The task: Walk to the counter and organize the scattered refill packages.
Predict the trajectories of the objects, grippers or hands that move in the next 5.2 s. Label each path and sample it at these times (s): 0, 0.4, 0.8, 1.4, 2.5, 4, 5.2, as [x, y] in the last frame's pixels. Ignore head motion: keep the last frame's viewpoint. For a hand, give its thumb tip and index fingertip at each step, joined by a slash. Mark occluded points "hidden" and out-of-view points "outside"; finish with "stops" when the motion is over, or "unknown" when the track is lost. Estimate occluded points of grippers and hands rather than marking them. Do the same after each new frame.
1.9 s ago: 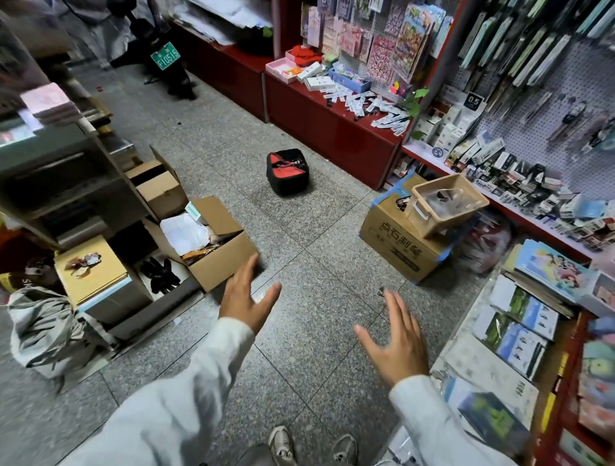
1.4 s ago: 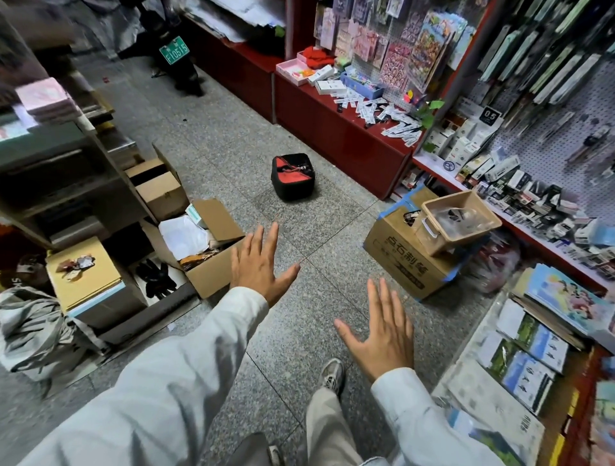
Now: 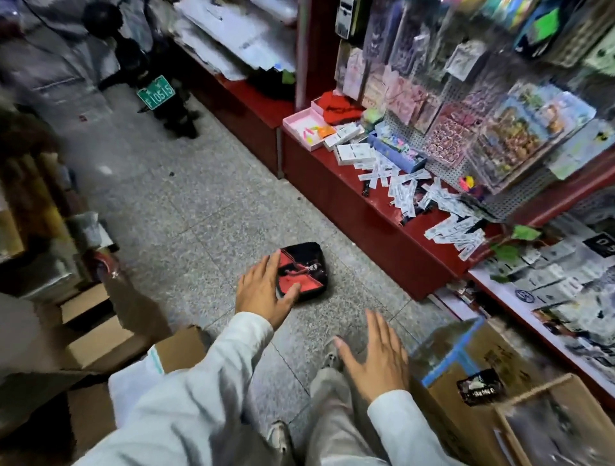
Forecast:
pile of pen refill packages: [420, 199] [420, 199] [420, 199] [420, 199] [420, 199] [417, 200] [425, 212]
left hand: [297, 278]/[275, 246] [300, 175]/[284, 156] [300, 117]/[292, 106] [348, 96]/[348, 92] [392, 164]/[395, 156] [382, 178]/[387, 168] [425, 177]/[430, 171]
right hand: [339, 334]/[370, 301] [336, 207]/[357, 191] [322, 143]/[343, 138] [350, 128]/[373, 135] [391, 179]/[407, 181] [423, 201]/[437, 200] [465, 201]/[473, 205]

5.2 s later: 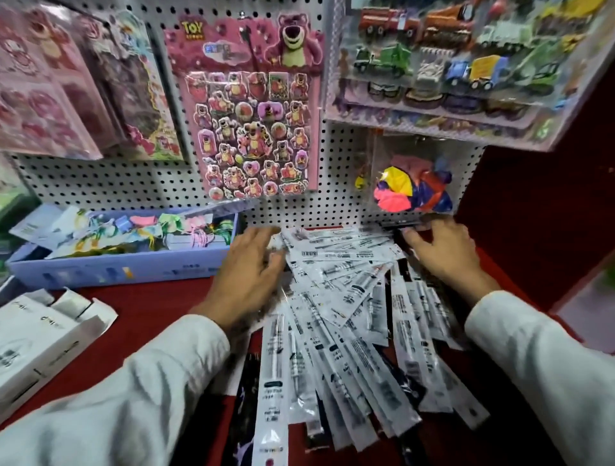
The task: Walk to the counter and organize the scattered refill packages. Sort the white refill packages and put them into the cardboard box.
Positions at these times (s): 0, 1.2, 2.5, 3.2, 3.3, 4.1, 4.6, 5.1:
long white cardboard refill box: [40, 354] [40, 354] [40, 354] [40, 354] [40, 354] [17, 379] [144, 338] [123, 376]
pile of pen refill packages: [346, 317] [308, 370] [337, 335] [315, 370] [309, 379] [287, 364] stops
left hand: [288, 248]/[281, 228] outside/[277, 371] [309, 285]/[277, 257] [318, 376]/[305, 313] [280, 352]/[265, 300] [82, 362]/[69, 326] [229, 325]/[248, 307] [232, 324]/[240, 319]
right hand: [404, 230]/[415, 226] [333, 309]/[351, 271] [363, 238]/[362, 236] [365, 330]/[383, 309] [364, 323]/[381, 296] [190, 366]/[207, 354] [329, 325]/[361, 342] [343, 328]/[380, 356]

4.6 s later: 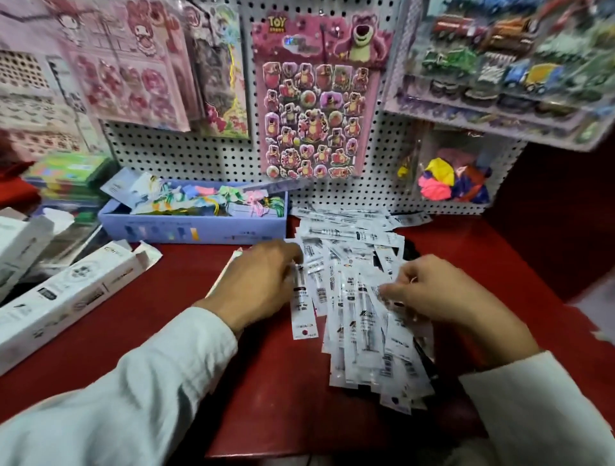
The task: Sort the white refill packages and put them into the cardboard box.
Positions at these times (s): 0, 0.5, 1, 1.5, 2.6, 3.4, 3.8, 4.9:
long white cardboard refill box: [221, 283] [212, 308] stops
bunch of white refill packages: hidden [301, 275] [307, 307] [303, 300] [313, 302] [311, 315] [293, 283] [280, 271]
black refill package: hidden hidden hidden hidden [376, 351] [376, 351] [376, 351] [362, 275]
left hand: [286, 282]/[301, 270] [294, 280]/[298, 277] [325, 272]/[339, 280] [326, 279]/[335, 278] [333, 303]/[325, 295] [338, 316]/[325, 305] [308, 272]/[314, 267] [301, 271]/[322, 255]
right hand: [374, 289]/[403, 304] [386, 292]/[416, 320] [382, 284]/[397, 296] [382, 320]/[415, 325] [373, 274]/[366, 275] [382, 286]/[372, 269] [404, 247]/[402, 246] [385, 296]/[387, 298]

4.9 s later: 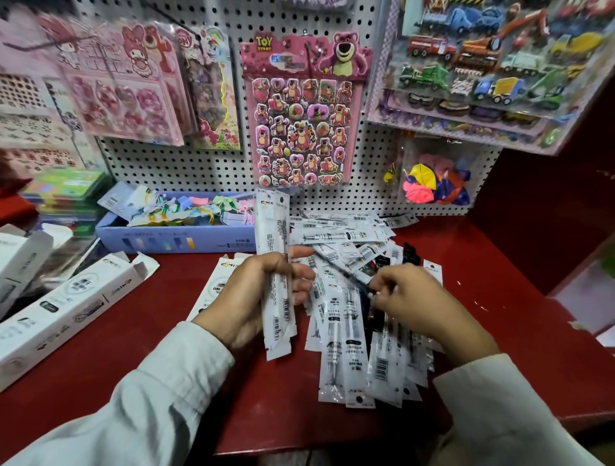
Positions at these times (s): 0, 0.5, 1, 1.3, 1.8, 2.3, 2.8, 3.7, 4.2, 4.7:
bunch of white refill packages: [275, 275] [283, 302] [292, 319] [291, 312] [279, 310] [287, 290] [297, 306] [262, 278] [298, 253] [310, 303]
black refill package: [351, 276] [378, 261] stops
left hand: [295, 275]/[315, 258] [309, 293]/[318, 291] [320, 327]/[323, 316] [314, 293]/[317, 292] [299, 297]/[302, 289] [282, 312]/[288, 305] [277, 321]/[295, 314] [292, 246]/[282, 248] [320, 286]/[312, 278] [322, 354]/[329, 345]
right hand: [376, 296]/[377, 298] [316, 325]/[340, 303] [369, 279]/[358, 271] [350, 277]/[349, 276] [325, 308]/[351, 309] [339, 289]/[353, 290] [352, 273]/[376, 278] [277, 292]/[264, 274] [318, 264]/[322, 250] [291, 266]/[290, 282]

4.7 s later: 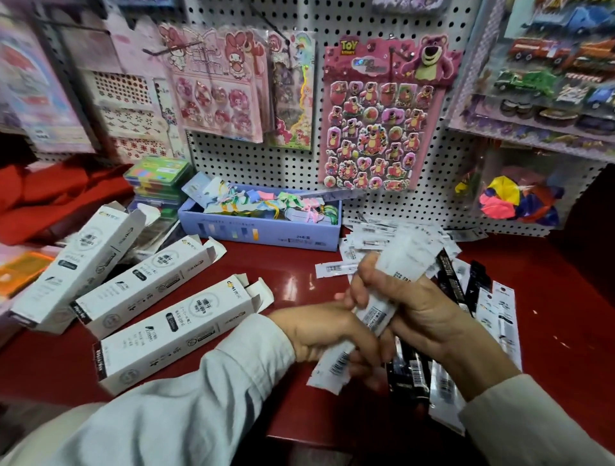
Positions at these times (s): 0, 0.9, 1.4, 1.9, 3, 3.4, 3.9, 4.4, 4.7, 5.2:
long white cardboard refill box: [175, 331] [304, 290] [322, 290] [319, 288] [290, 299] [267, 302] [260, 276] [249, 287] stops
bunch of white refill packages: [377, 307] [455, 270] [470, 262] [456, 268] [365, 265] hidden hidden hidden hidden hidden
bunch of white refill packages: hidden hidden hidden hidden hidden hidden hidden [494, 353] [509, 343] [507, 319]
left hand: [382, 361]/[391, 354] [366, 308]/[370, 246] [373, 309]/[379, 244] [384, 293]/[367, 228] [357, 280]/[356, 247] [331, 328]/[332, 283] [307, 262]/[297, 260] [297, 257]/[296, 249] [385, 291]/[368, 268] [411, 305]/[399, 287]
right hand: [363, 268]/[358, 283] [506, 232]/[482, 246] [529, 226]/[504, 237] [505, 231]/[481, 245] [369, 258]/[354, 271] [393, 280]/[389, 283] [474, 289]/[483, 298] [477, 329]/[493, 315] [489, 320]/[497, 309] [507, 298]/[509, 273]

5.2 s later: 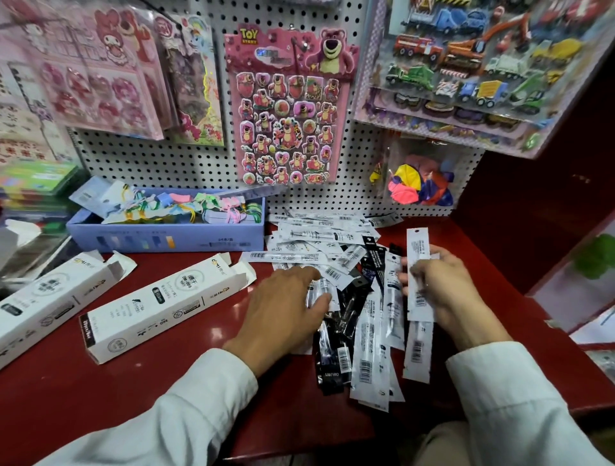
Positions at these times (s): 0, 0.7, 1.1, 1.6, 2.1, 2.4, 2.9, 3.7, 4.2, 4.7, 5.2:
bunch of white refill packages: [419, 293] [407, 284] [358, 288] [311, 300] [247, 256] [255, 254] [234, 235] [227, 241] [267, 263] [278, 230] [297, 258]
left hand: [333, 295]/[323, 278] [302, 318]/[292, 291] [283, 305]/[295, 296] [318, 276]/[330, 275] [283, 259]/[277, 246] [274, 262]/[280, 258] [253, 240]/[264, 240] [248, 245]/[258, 243] [293, 285]/[292, 273] [294, 287]/[292, 250] [310, 305]/[306, 256]
right hand: [417, 274]/[418, 252] [400, 262]/[400, 262] [352, 269]/[346, 251] [309, 249]/[303, 226] [348, 230]/[330, 235] [328, 250]/[324, 242] [313, 247]/[309, 230] [325, 268]/[308, 252] [291, 246]/[284, 255] [274, 271]/[259, 238] [273, 252]/[283, 229]

